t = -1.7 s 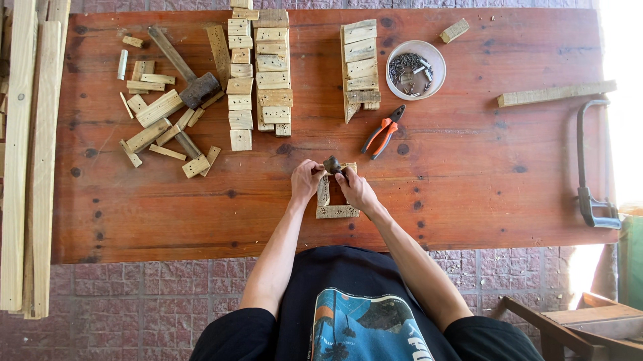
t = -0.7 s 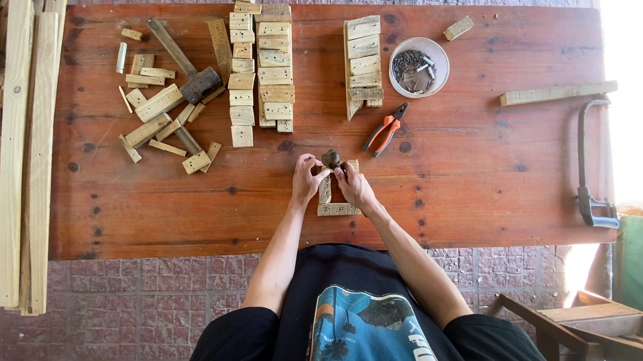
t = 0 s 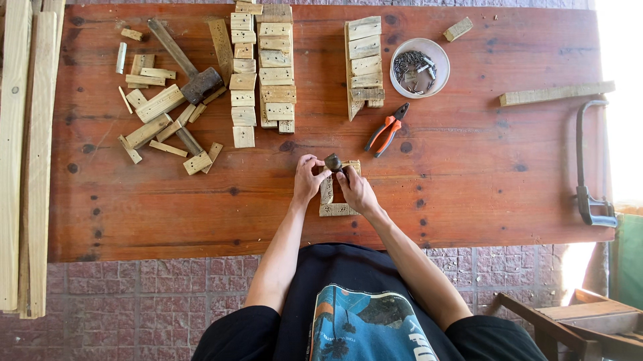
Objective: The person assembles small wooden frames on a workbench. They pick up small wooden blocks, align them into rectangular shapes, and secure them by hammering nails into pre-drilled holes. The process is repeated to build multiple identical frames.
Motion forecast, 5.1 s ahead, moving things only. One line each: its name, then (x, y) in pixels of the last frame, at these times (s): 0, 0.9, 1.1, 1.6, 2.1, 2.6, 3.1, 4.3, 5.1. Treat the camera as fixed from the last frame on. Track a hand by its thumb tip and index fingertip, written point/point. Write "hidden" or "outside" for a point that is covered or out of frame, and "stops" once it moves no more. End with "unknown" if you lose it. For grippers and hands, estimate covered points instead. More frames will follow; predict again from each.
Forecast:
ball-peen hammer with yellow handle: (340, 171) (339, 169) (334, 170) (334, 168) (335, 171) (337, 172) (337, 174) (394, 182) (395, 190)
left hand: (330, 173)/(323, 165) (330, 176)/(323, 163) (329, 175)/(318, 167) (331, 174)/(319, 167) (329, 175)/(320, 167) (330, 175)/(322, 166) (330, 176)/(320, 167) (331, 182)/(321, 169) (320, 185)/(312, 178)
right hand: (339, 173)/(341, 176) (340, 171)/(342, 173) (333, 172)/(337, 174) (334, 170)/(339, 171) (334, 174)/(340, 174) (335, 175)/(340, 176) (337, 177)/(340, 177) (389, 192)/(400, 182) (345, 185)/(349, 177)

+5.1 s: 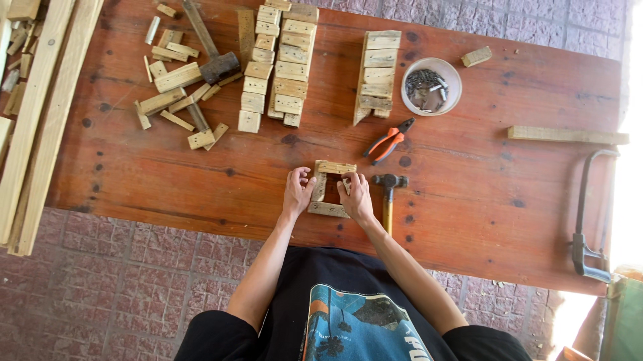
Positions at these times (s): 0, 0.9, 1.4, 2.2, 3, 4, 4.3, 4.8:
small drilled wooden slat: (217, 135) (217, 135) (225, 154) (295, 180) (337, 178) (337, 184) (335, 177) (336, 175)
left hand: (314, 179)/(308, 171) (206, 154)/(197, 146) (206, 160)/(202, 151) (280, 183)/(284, 171) (319, 183)/(318, 175) (318, 190)/(317, 184) (317, 183)/(316, 178) (317, 180)/(317, 175)
right hand: (338, 184)/(343, 177) (210, 147)/(218, 122) (226, 162)/(232, 143) (303, 188)/(307, 177) (345, 188)/(352, 176) (345, 195)/(353, 184) (344, 187)/(352, 178) (344, 185)/(352, 177)

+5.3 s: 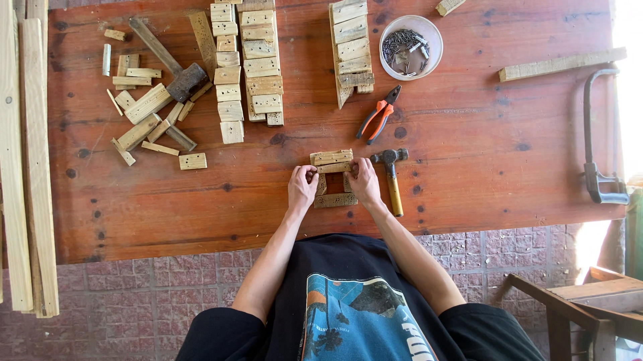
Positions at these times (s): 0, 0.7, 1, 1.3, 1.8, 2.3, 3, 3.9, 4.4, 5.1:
small metal nail: hidden hidden hidden hidden hidden hidden hidden (364, 143) (347, 167) (348, 163)
left hand: (317, 177)/(315, 172) (316, 174)/(314, 167) (343, 154)/(344, 151) (372, 124)/(374, 122) (390, 87)/(391, 86) (393, 83)/(395, 83) (388, 91)/(389, 92) (362, 143)/(365, 147) (349, 172)/(347, 169) (347, 165)/(347, 164)
right hand: (345, 174)/(352, 164) (351, 171)/(358, 161) (373, 151)/(380, 143) (402, 108)/(408, 105) (414, 69)/(416, 66) (407, 68)/(412, 70) (404, 70)/(408, 72) (368, 142)/(367, 135) (349, 170)/(349, 166) (369, 173)/(367, 170)

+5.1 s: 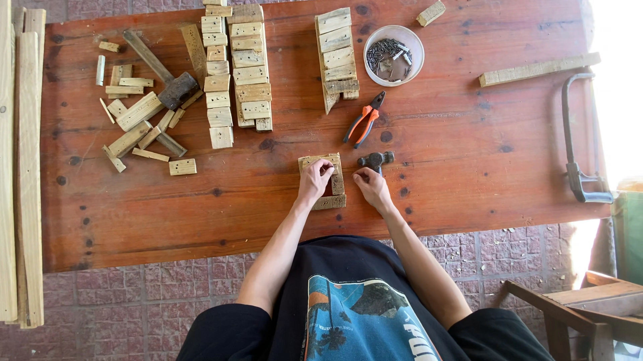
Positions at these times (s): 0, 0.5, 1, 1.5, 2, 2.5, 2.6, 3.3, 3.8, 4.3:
ball-peen hammer with yellow handle: (379, 170) (379, 173) (380, 172) (353, 176) stops
right hand: (354, 176)/(353, 173) (377, 177)/(379, 174) (378, 184)/(386, 177) (353, 177)/(353, 186) (345, 179)/(351, 186) (348, 179)/(352, 187) (346, 179)/(350, 186) (350, 179)/(352, 187) stops

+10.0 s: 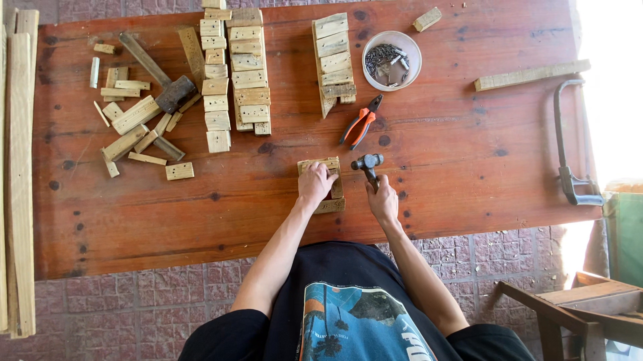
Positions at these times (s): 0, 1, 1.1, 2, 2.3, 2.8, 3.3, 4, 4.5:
small drilled wooden slat: (333, 172) (333, 172) (333, 172) (333, 172) (333, 172) (333, 172) (333, 172) (317, 177) (323, 177)
small metal nail: hidden hidden hidden hidden hidden (383, 69) (350, 143) (308, 179) (308, 175)
left hand: (335, 177)/(326, 178) (367, 145)/(363, 147) (369, 138)/(366, 141) (371, 95)/(369, 103) (372, 98)/(370, 106) (368, 106)/(364, 115) (346, 146)/(346, 145) (312, 187)/(310, 182) (309, 178)/(309, 177)
right hand: (367, 183)/(376, 181) (376, 172)/(383, 165) (385, 153)/(390, 149) (390, 62)/(388, 57) (390, 61)/(385, 61) (381, 72)/(382, 69) (352, 141)/(352, 137) (323, 184)/(322, 177) (370, 181)/(376, 174)

